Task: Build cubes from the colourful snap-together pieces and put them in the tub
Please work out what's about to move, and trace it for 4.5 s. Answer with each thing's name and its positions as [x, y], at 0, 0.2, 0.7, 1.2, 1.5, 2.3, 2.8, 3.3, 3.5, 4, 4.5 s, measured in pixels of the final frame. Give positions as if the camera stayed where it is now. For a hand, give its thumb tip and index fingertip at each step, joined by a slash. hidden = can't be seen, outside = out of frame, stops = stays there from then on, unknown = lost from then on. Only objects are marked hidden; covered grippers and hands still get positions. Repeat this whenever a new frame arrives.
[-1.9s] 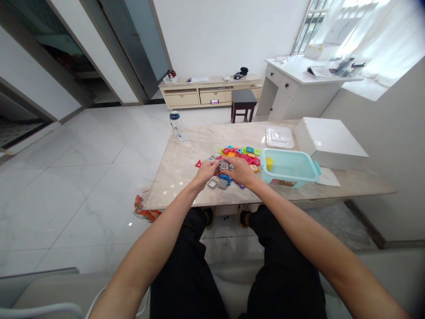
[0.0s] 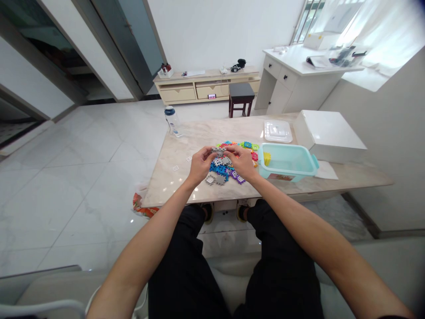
grey snap-together cube assembly: [218, 152] [218, 153] [219, 157] [219, 158] [219, 159] [219, 158] [217, 157] [192, 181] [192, 184] [196, 177] [198, 164]
left hand: [219, 153]/[218, 151] [218, 153]/[219, 150] [220, 154]/[221, 156] [220, 155]/[221, 156] [220, 155]/[222, 156] [225, 159]/[221, 155] [220, 156]/[217, 154] [198, 179]/[191, 178] [197, 182]/[191, 180] [199, 176]/[194, 175] [198, 163]/[196, 162]
right hand: [224, 151]/[223, 151] [222, 152]/[222, 152] [217, 163]/[217, 150] [218, 164]/[217, 153] [219, 165]/[216, 154] [219, 166]/[215, 151] [216, 164]/[216, 147] [220, 163]/[220, 157] [219, 168]/[219, 164] [213, 179]/[215, 177] [209, 186]/[211, 178]

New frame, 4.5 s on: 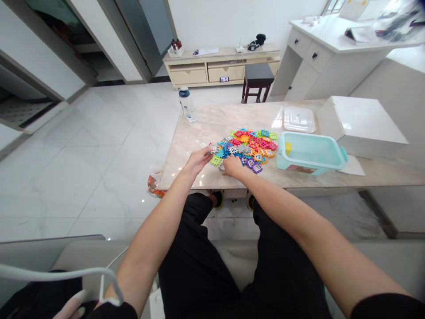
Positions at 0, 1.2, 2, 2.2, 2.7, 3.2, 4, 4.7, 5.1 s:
grey snap-together cube assembly: [214, 150] [231, 145] [234, 146] [237, 146] [233, 148] [233, 148] [230, 144] [229, 141] [230, 145]
grey square piece with pale centre: [222, 167] [240, 146] hidden hidden hidden hidden hidden hidden hidden
left hand: [214, 149]/[212, 147] [235, 144]/[228, 142] [242, 148]/[234, 147] [239, 144]/[237, 146] [234, 145]/[236, 147] [235, 147]/[238, 147] [239, 147]/[234, 153] [234, 143]/[228, 152] [242, 150]/[237, 154]
right hand: [223, 172]/[224, 165] [239, 148]/[239, 150] [235, 158]/[231, 145] [234, 154]/[232, 140] [229, 159]/[226, 139] [230, 159]/[227, 141] [233, 151]/[227, 139] [229, 152]/[228, 133] [235, 146]/[232, 148]

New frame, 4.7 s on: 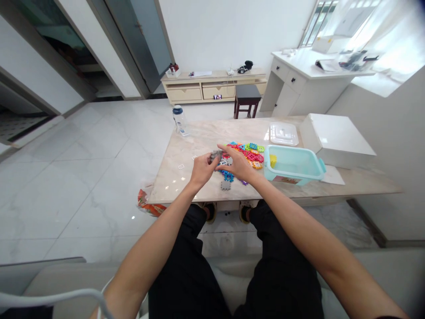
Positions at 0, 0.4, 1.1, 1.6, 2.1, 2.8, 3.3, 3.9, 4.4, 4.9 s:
grey snap-together cube assembly: [216, 156] [217, 159] [221, 159] [213, 162] [205, 163] [203, 162] [221, 156] [223, 159] [226, 163] [228, 162]
solid grey square piece: [226, 185] [226, 185] [226, 185] [226, 185] [223, 185] [224, 168] [232, 155] [230, 159] hidden hidden
left hand: [220, 157]/[216, 166] [227, 164]/[224, 167] [228, 163]/[223, 163] [219, 163]/[215, 162] [209, 164]/[206, 164] [208, 162]/[205, 163] [227, 156]/[222, 156] [228, 162]/[222, 160] [228, 165]/[223, 165] [227, 162]/[228, 168]
right hand: [217, 166]/[215, 148] [222, 160]/[220, 161] [227, 159]/[226, 163] [235, 175]/[235, 176] [225, 190]/[224, 182] [224, 174]/[223, 172] [232, 156]/[233, 157] [232, 159]/[229, 157] [223, 174]/[222, 157] [223, 170]/[220, 158]

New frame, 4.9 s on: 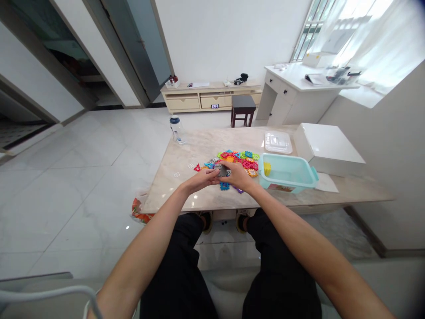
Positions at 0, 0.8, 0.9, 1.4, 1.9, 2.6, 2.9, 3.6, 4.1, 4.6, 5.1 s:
left hand: [221, 171]/[223, 176] [222, 169]/[222, 173] [222, 169]/[223, 174] [223, 168]/[224, 174] [222, 169]/[223, 173] [222, 166]/[225, 167] [222, 169]/[225, 168] stops
right hand: [218, 179]/[216, 167] [213, 181]/[212, 166] [213, 181]/[211, 166] [215, 179]/[214, 166] [213, 179]/[213, 163] [214, 175]/[214, 158] [214, 175]/[214, 160] [216, 172]/[216, 159] [214, 179]/[214, 161] stops

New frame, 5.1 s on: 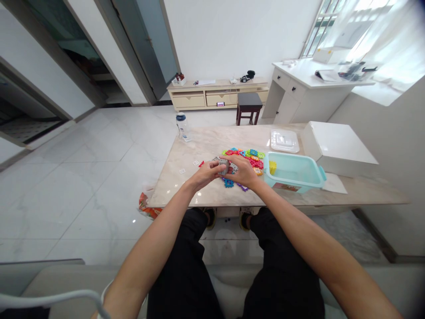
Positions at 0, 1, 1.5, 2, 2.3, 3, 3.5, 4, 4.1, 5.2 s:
grey snap-together cube assembly: [224, 166] [224, 165] [225, 163] [222, 160] [224, 157] [226, 157] [218, 161] [222, 168] stops
left hand: [228, 167]/[230, 167] [230, 165]/[231, 166] [230, 167]/[226, 171] [226, 162]/[224, 164] [227, 163]/[226, 156] [227, 164]/[226, 151] [225, 161]/[225, 164] [229, 170]/[226, 175] [229, 170]/[226, 176] [225, 162]/[225, 164]
right hand: [222, 174]/[219, 159] [222, 172]/[220, 158] [230, 166]/[223, 157] [227, 166]/[224, 151] [222, 162]/[223, 153] [222, 163]/[224, 151] [225, 169]/[223, 151] [223, 176]/[219, 164] [222, 177]/[219, 164] [218, 174]/[218, 157]

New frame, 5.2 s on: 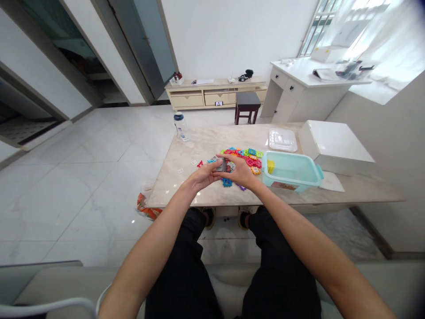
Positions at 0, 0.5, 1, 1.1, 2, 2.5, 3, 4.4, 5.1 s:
left hand: [223, 161]/[223, 164] [223, 162]/[223, 165] [223, 161]/[225, 163] [223, 162]/[225, 163] [224, 167]/[224, 170] [224, 165]/[223, 169] [224, 166]/[223, 170] [227, 166]/[223, 162] [219, 170]/[217, 170]
right hand: [216, 174]/[216, 157] [216, 175]/[216, 159] [216, 174]/[216, 158] [216, 174]/[215, 159] [217, 177]/[214, 161] [217, 176]/[215, 160] [217, 177]/[215, 159] [226, 170]/[221, 158] [219, 175]/[216, 164]

